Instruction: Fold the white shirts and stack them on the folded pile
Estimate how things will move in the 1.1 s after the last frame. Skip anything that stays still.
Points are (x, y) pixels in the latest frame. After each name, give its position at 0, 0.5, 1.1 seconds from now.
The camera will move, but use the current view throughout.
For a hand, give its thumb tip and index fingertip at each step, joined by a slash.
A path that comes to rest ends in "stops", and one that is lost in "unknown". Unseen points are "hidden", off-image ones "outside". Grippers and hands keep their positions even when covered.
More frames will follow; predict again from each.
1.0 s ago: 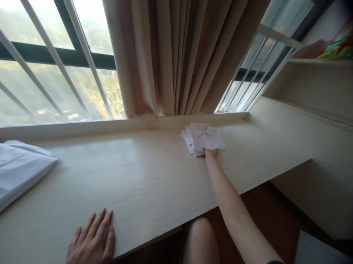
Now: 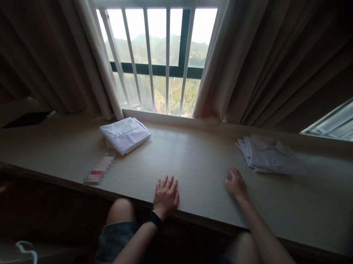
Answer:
left hand: (178, 192)/(179, 180) (143, 152)/(143, 153) (129, 136)/(126, 139)
right hand: (229, 175)/(229, 168) (225, 179)/(223, 174) (225, 178)/(224, 173)

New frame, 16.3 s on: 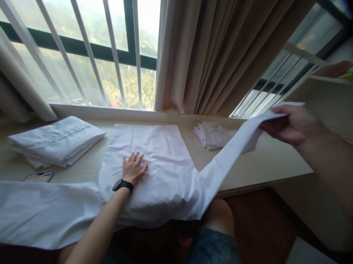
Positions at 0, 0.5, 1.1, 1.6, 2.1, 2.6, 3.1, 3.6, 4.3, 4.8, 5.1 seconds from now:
left hand: (147, 165)/(146, 156) (146, 165)/(146, 157) (145, 165)/(144, 154) (147, 164)/(148, 157) (182, 187)/(179, 181) (186, 210)/(186, 209) (185, 217)/(189, 215) (185, 228)/(182, 229) (177, 183)/(178, 172) (165, 176)/(165, 168) (158, 164)/(156, 157)

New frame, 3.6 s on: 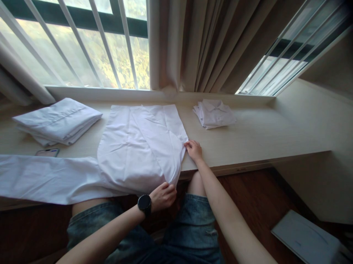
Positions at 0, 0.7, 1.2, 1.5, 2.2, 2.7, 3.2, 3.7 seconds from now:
left hand: (174, 196)/(172, 196) (167, 158)/(169, 149) (157, 153)/(159, 146) (151, 142)/(149, 136) (161, 139)/(160, 132) (158, 139)/(158, 133) (156, 138)/(155, 132) (153, 146)/(154, 138)
right hand: (185, 144)/(184, 145) (191, 146)/(192, 145) (179, 172)/(182, 175) (172, 181)/(176, 179) (181, 175)/(181, 181) (178, 148)/(181, 141) (169, 152)/(171, 142) (169, 153)/(170, 144)

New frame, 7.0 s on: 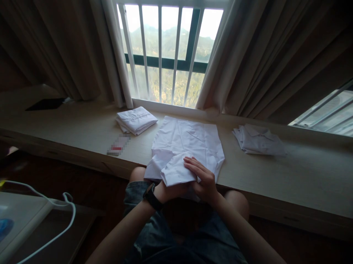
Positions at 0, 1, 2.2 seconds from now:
left hand: (187, 180)/(192, 173) (154, 181)/(158, 175) (157, 153)/(156, 152)
right hand: (193, 179)/(182, 166) (242, 105)/(241, 99) (224, 112)/(220, 109)

